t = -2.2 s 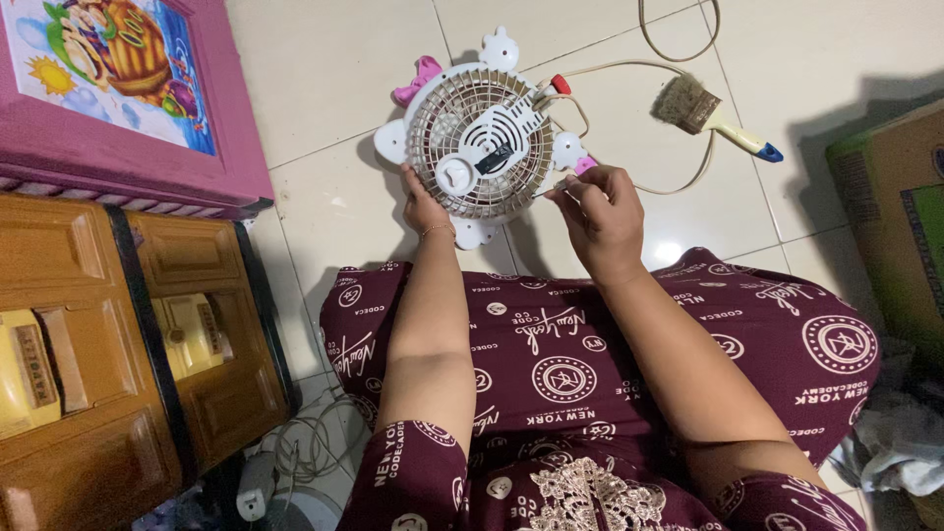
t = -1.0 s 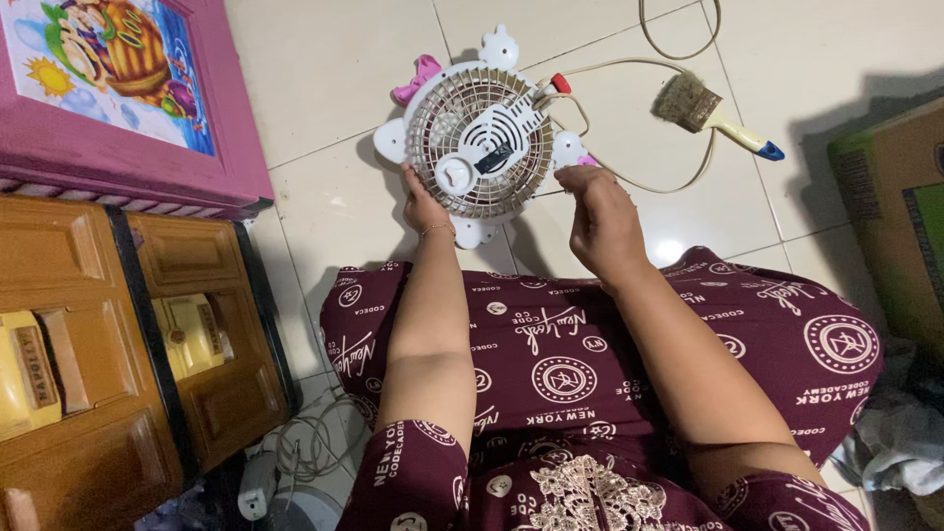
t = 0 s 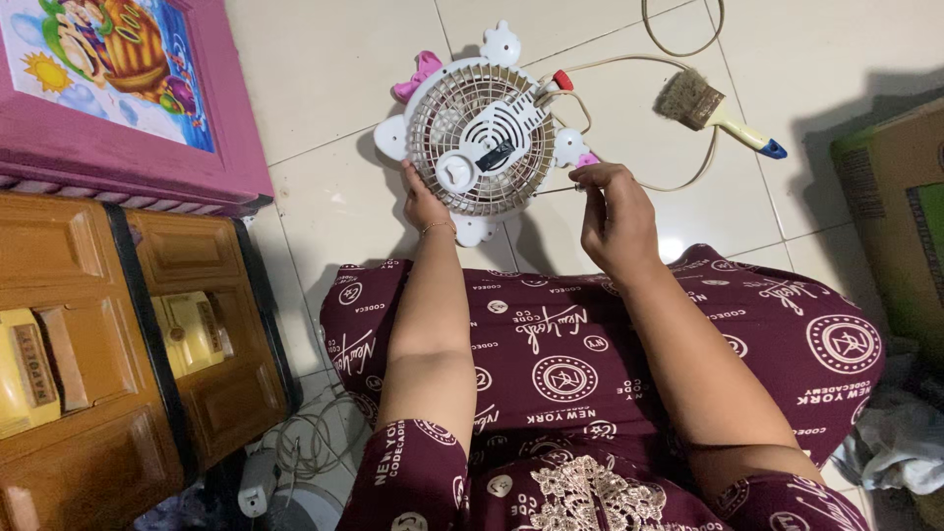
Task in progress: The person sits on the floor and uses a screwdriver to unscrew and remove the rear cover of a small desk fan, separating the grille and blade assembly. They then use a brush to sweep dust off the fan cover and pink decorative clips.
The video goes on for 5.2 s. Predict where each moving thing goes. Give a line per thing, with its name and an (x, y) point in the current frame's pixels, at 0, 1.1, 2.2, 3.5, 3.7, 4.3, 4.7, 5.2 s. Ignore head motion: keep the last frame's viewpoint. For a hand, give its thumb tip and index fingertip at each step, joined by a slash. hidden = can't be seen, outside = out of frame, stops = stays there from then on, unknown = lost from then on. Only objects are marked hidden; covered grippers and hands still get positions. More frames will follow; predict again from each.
blue-handled screwdriver: (578, 186) (575, 187) (717, 168) (749, 172) (745, 178) (758, 179) (755, 176) (724, 156)
small metal screw: hidden hidden (648, 194) (621, 195) (634, 197) (613, 203) (612, 205) (634, 204)
left hand: (404, 160)/(422, 162) (403, 161)/(421, 160) (404, 161)/(423, 165) (539, 154)/(529, 147) (623, 195)/(617, 181) (613, 198)/(605, 190) (605, 205)/(600, 200) (535, 147)/(459, 90)
right hand: (593, 187)/(590, 180) (589, 190)/(584, 182) (739, 148)/(751, 135) (786, 159)/(815, 139) (782, 166)/(809, 144) (797, 167)/(824, 150) (793, 164)/(821, 147) (741, 134)/(758, 140)

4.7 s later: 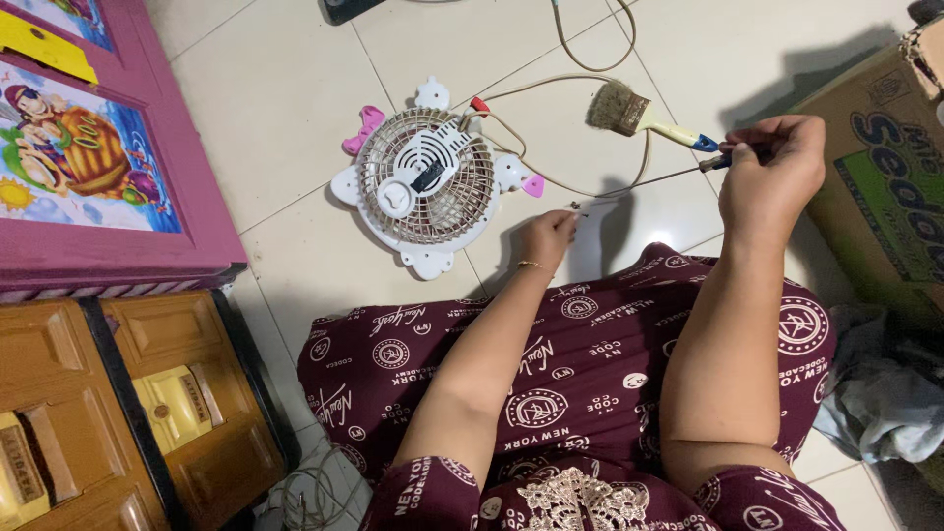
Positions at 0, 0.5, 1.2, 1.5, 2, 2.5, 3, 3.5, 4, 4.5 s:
small white desk fan: (425, 178) (426, 174) (444, 180) (453, 178) (453, 181) (465, 184) (450, 176) (451, 166) (442, 140) (443, 143)
blue-handled screwdriver: (711, 164) (675, 150) (590, 198) (566, 264) (537, 249) (543, 236) (530, 238) (512, 255) (491, 296) (490, 289)
left hand: (578, 212)/(573, 208) (498, 170)/(416, 130) (478, 244)/(449, 168) (491, 243)/(473, 172) (491, 245)/(438, 177) (501, 243)/(510, 249) (438, 245)/(470, 235) (419, 227)/(430, 226) (408, 231)/(441, 242) (411, 225)/(445, 242)
right hand: (744, 147)/(766, 127) (686, 128)/(704, 131) (597, 189)/(608, 175) (573, 284)/(576, 264) (538, 260)/(541, 245) (541, 239)/(552, 228) (537, 245)/(546, 229) (518, 271)/(523, 254) (491, 321)/(500, 311) (494, 311)/(505, 299)

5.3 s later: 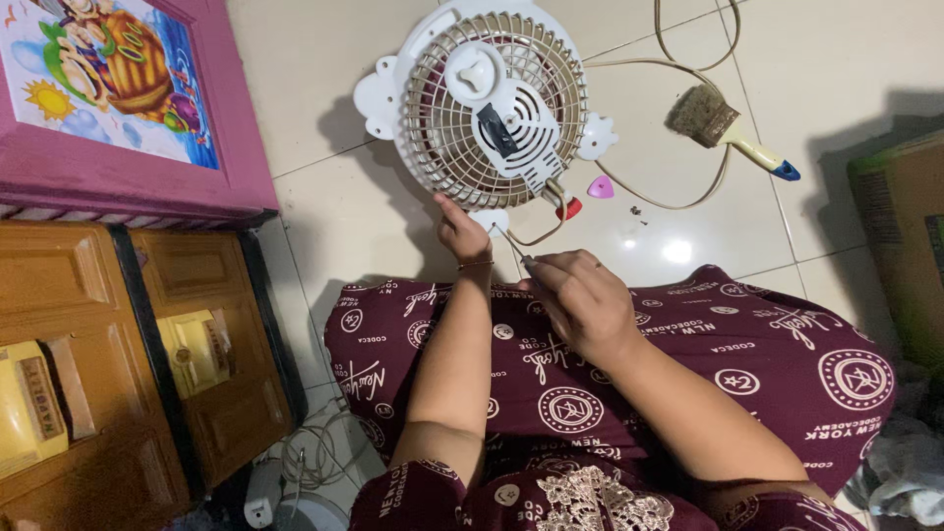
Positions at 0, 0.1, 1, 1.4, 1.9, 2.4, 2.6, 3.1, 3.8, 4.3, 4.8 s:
small white desk fan: (490, 112) (491, 113) (512, 130) stops
blue-handled screwdriver: (527, 261) (527, 260) (534, 236) (531, 232) (534, 228) (534, 220) stops
left hand: (439, 196)/(469, 218) (440, 195)/(469, 218) (462, 190)/(482, 195) (462, 182)/(488, 199) (466, 176)/(493, 179) (503, 201)/(510, 207) (508, 200)/(512, 202) (514, 210)/(511, 209) (521, 206)/(514, 206) stops
right hand: (525, 284)/(538, 266) (531, 280)/(532, 261) (533, 242)/(539, 220) (541, 237)/(535, 219) (530, 228)/(539, 220) (550, 228)/(539, 220) (532, 228)/(540, 219) (552, 225)/(543, 219) (550, 225)/(543, 215) (548, 225)/(543, 216) (541, 221)/(542, 213)

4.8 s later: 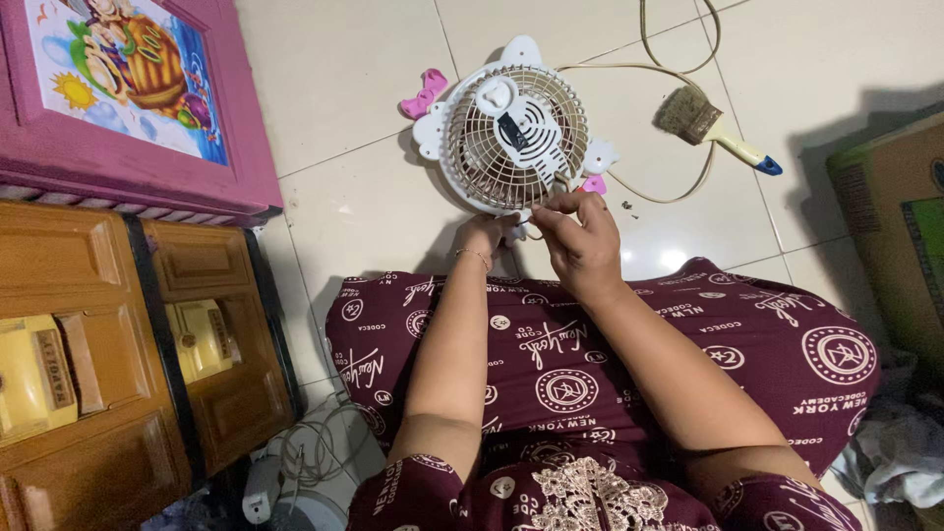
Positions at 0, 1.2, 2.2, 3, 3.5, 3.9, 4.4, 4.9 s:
small white desk fan: (513, 139) (516, 138) (516, 138) (515, 138) (516, 136) (515, 138) (513, 128) (469, 102)
blue-handled screwdriver: (534, 217) (536, 217) (537, 217) (537, 216) (537, 214) (540, 210) (530, 212) (511, 221)
left hand: (521, 211)/(516, 213) (520, 206)/(517, 202) (519, 211)/(512, 215) (509, 207)/(513, 213) (493, 194)/(516, 201) (465, 195)/(500, 201) (455, 178)/(482, 194) (423, 167)/(441, 172)
right hand: (537, 220)/(538, 211) (538, 220)/(551, 215) (538, 224)/(544, 214) (539, 218)/(549, 214) (537, 216)/(548, 209) (545, 216)/(548, 202) (526, 225)/(539, 217) (533, 241)/(528, 228)

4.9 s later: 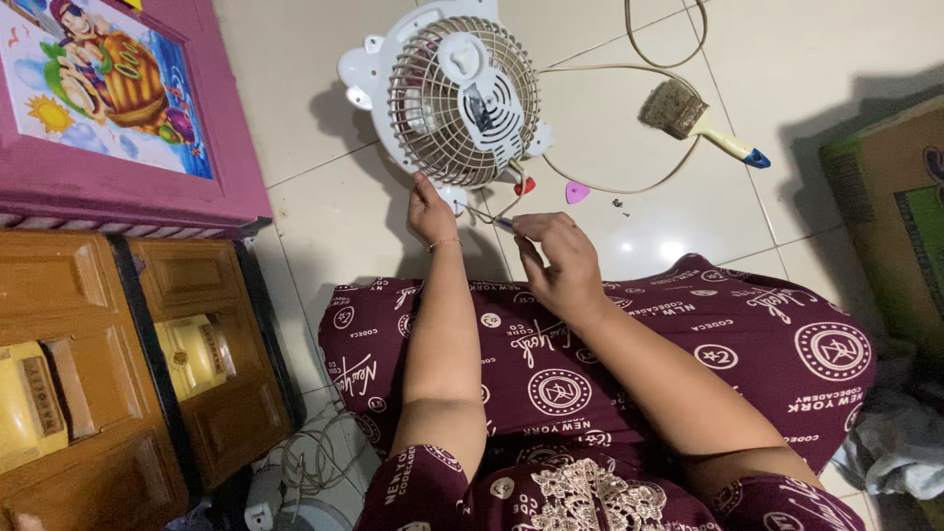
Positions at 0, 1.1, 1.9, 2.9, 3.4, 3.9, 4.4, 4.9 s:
left hand: (415, 169)/(434, 173) (413, 168)/(425, 168) (420, 165)/(428, 172) (451, 175)/(457, 171) (455, 177)/(457, 169) (455, 180)/(458, 173) (455, 182)/(454, 165) (462, 182)/(464, 169)
right hand: (526, 241)/(520, 229) (501, 252)/(514, 250) (493, 242)/(508, 232) (512, 248)/(498, 233) (506, 231)/(510, 220) (499, 235)/(508, 223) (512, 238)/(513, 225) (518, 240)/(504, 216)

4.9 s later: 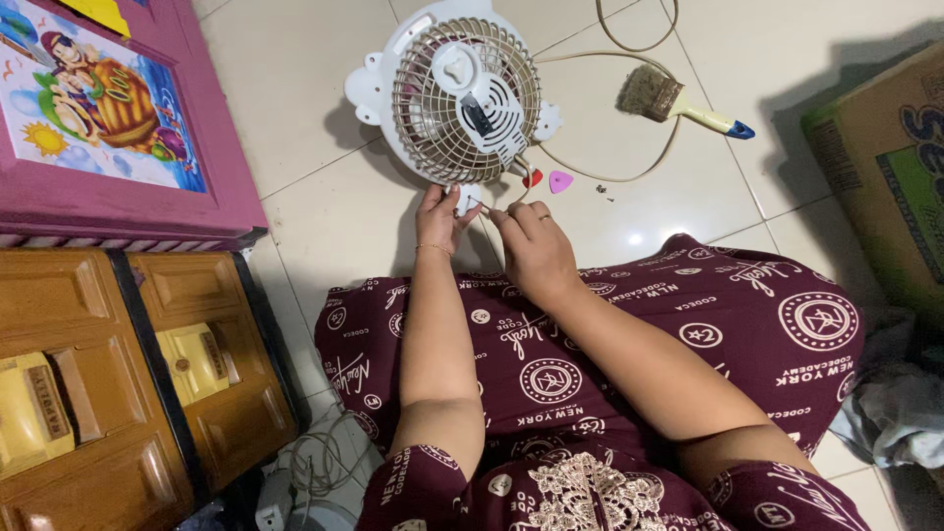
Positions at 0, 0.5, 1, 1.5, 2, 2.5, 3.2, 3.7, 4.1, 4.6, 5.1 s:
right hand: (511, 234)/(494, 210) (501, 226)/(506, 205) (523, 231)/(514, 224) (522, 229)/(515, 221) (512, 228)/(506, 220) (503, 224)/(505, 204) (509, 221)/(517, 211) (514, 235)/(500, 220) (507, 227)/(517, 211) (509, 243)/(499, 230) (514, 232)/(518, 220)

